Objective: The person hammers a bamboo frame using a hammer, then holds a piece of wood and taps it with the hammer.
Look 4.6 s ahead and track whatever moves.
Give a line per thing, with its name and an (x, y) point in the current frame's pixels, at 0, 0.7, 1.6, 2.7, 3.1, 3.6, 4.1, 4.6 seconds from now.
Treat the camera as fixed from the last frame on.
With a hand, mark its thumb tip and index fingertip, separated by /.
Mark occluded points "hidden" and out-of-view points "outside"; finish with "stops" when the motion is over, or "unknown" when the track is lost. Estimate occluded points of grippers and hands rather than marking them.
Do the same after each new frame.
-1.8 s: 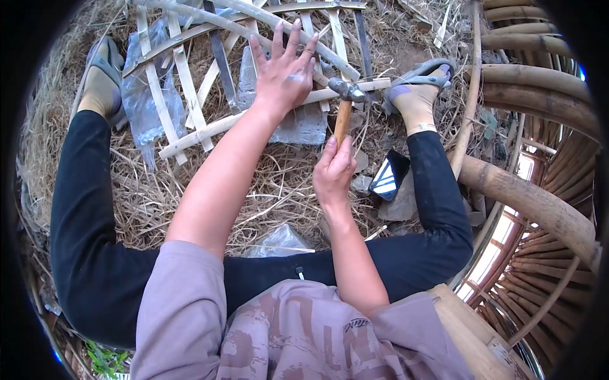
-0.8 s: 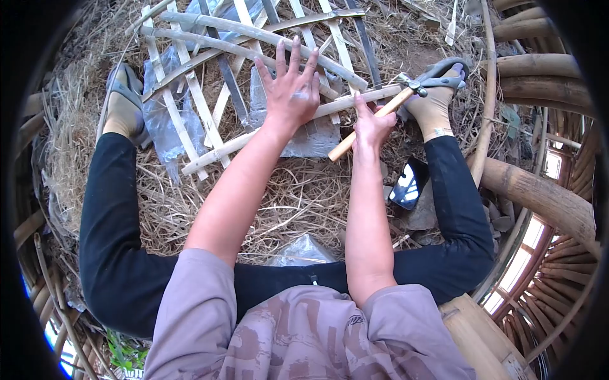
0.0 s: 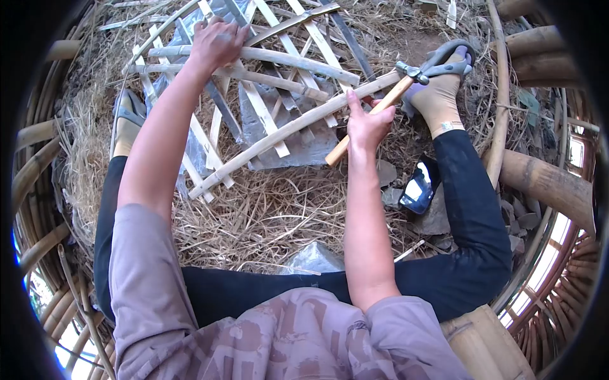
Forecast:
ball-peen hammer with wooden handle: (381, 106) (376, 91) (370, 85) (368, 89) (365, 93) (333, 158) (320, 150) (333, 161)
bamboo lattice frame: (255, 74) (231, 85) (216, 99) (223, 96) (220, 96) (225, 99) (219, 100) (217, 101)
left hand: (244, 29)/(231, 35) (217, 48)/(204, 49) (207, 66)/(195, 66) (261, 72)/(252, 42) (289, 67)/(278, 41) (285, 69)/(277, 44) (286, 68)/(272, 43) (286, 69)/(271, 46)
right hand: (349, 92)/(375, 103) (340, 81)/(370, 85) (335, 84)/(362, 83) (335, 84)/(362, 86) (334, 89)/(360, 90) (327, 160)/(325, 167) (311, 156)/(314, 161) (320, 157)/(322, 160)

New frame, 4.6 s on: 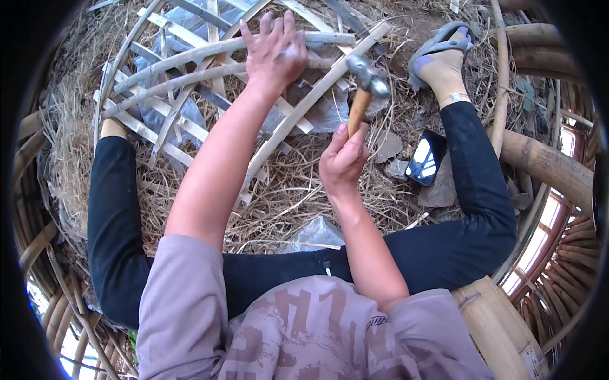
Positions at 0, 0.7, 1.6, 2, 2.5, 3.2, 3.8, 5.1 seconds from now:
ball-peen hammer with wooden handle: (353, 125) (360, 129) (386, 66) (380, 78) (374, 77) (384, 91) (378, 76) (378, 91)
bamboo lattice frame: (224, 65) (218, 66) (227, 65) (234, 61) stops
right hand: (340, 121)/(341, 125) (345, 124)/(347, 127) (394, 63)/(397, 60) (388, 67)/(387, 66) (385, 75)/(390, 73) (388, 80)/(390, 76) (387, 71)/(388, 66) (384, 79)/(388, 77)

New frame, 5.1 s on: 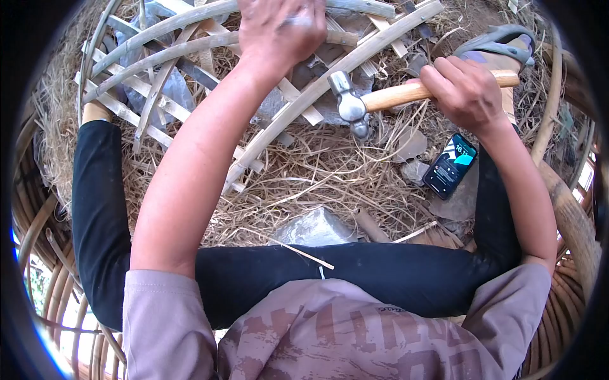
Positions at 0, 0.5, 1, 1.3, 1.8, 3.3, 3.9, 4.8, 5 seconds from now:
ball-peen hammer with wooden handle: (417, 91) (414, 96) (417, 88) (416, 76) (418, 82) (421, 51) (367, 122) (396, 130) (395, 130)
bamboo lattice frame: (223, 36) (223, 37) (223, 36) (224, 38) (218, 39) (217, 40) (192, 51) (210, 38) (218, 32)
right hand: (427, 77)/(434, 76) (415, 78)/(423, 74) (419, 72)/(436, 73) (422, 66)/(433, 67) (419, 72)/(434, 75) (430, 47)/(442, 49) (354, 129)/(357, 132) (384, 123)/(380, 134) (383, 122)/(375, 133)

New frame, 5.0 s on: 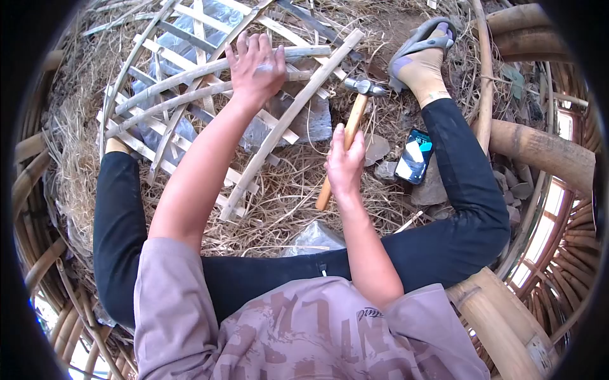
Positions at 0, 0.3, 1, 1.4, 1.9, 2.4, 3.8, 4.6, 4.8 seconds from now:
ball-peen hammer with wooden handle: (350, 131) (350, 131) (362, 130) (347, 136) (401, 123) (456, 141) (393, 122) (326, 130) (322, 123)
bamboo lattice frame: (217, 84) (226, 89) (222, 88) (222, 85) (283, 51) (339, 99) (248, 161) (239, 147) (236, 146)
left hand: (280, 49)/(263, 34) (259, 35)/(242, 22) (220, 62)/(194, 60) (214, 55)/(193, 70) (238, 15)/(197, 30) (271, 43)/(231, 77) (218, 146)/(201, 149) (301, 114)/(289, 77) (302, 117)/(288, 77)
right hand: (339, 127)/(337, 139) (340, 124)/(342, 137) (357, 118)/(351, 131) (330, 121)/(339, 130) (406, 102)/(387, 110) (477, 118)/(453, 122) (387, 98)/(385, 111) (321, 123)/(316, 130) (317, 115)/(313, 120)

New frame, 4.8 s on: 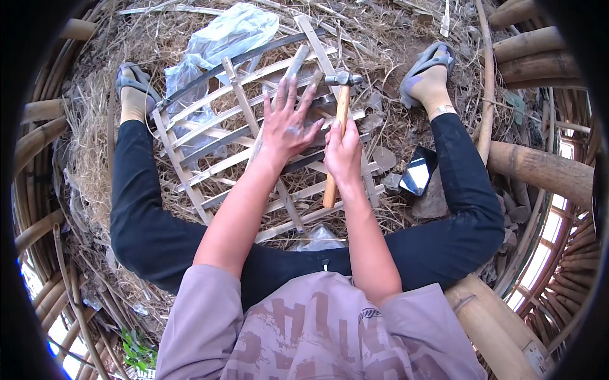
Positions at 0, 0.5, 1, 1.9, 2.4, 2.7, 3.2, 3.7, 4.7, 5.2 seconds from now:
ball-peen hammer with wooden handle: (340, 128) (344, 119) (344, 121) (343, 123) (345, 124) (336, 122) (338, 118) (345, 121) (323, 129) (327, 132)
right hand: (337, 120)/(332, 125) (334, 118)/(334, 123) (341, 114)/(336, 124) (337, 122)/(332, 129) (337, 116)/(333, 123) (333, 116)/(332, 121) (330, 117)/(330, 119) (334, 118)/(333, 122) (328, 117)/(315, 122) (337, 115)/(325, 120)

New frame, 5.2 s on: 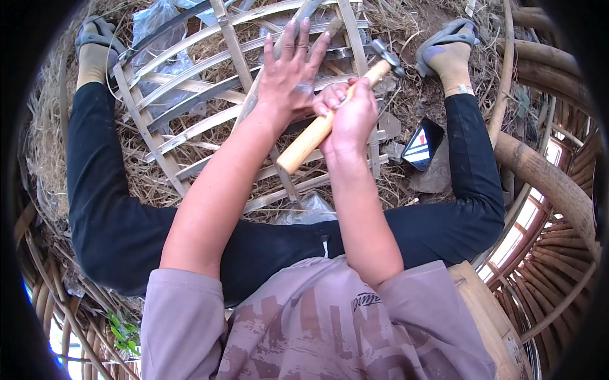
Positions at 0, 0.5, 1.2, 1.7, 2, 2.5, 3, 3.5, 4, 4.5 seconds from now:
ball-peen hammer with wooden handle: (348, 95) (397, 61) (395, 53) (405, 55) (398, 57) (426, 71) (443, 91) (416, 81) (385, 47) (404, 67)
bamboo lattice frame: (249, 92) (249, 90) (252, 85) (250, 84) (250, 84) (259, 94) (262, 102) (260, 95) (253, 85) (250, 83)
left hand: (325, 78)/(325, 34) (334, 83)/(327, 35) (336, 85)/(327, 34) (336, 85)/(327, 35) (336, 84)/(328, 34) (314, 64)/(303, 47) (311, 64)/(302, 50) (329, 66)/(308, 21) (331, 71)/(310, 20) (329, 72)/(305, 21)
right hand: (363, 77)/(348, 80) (402, 68)/(408, 64) (402, 43)/(397, 37) (408, 50)/(408, 42) (405, 52)/(405, 47) (437, 81)/(432, 64) (445, 98)/(448, 88) (421, 83)/(425, 77) (391, 52)/(396, 47) (402, 61)/(405, 51)

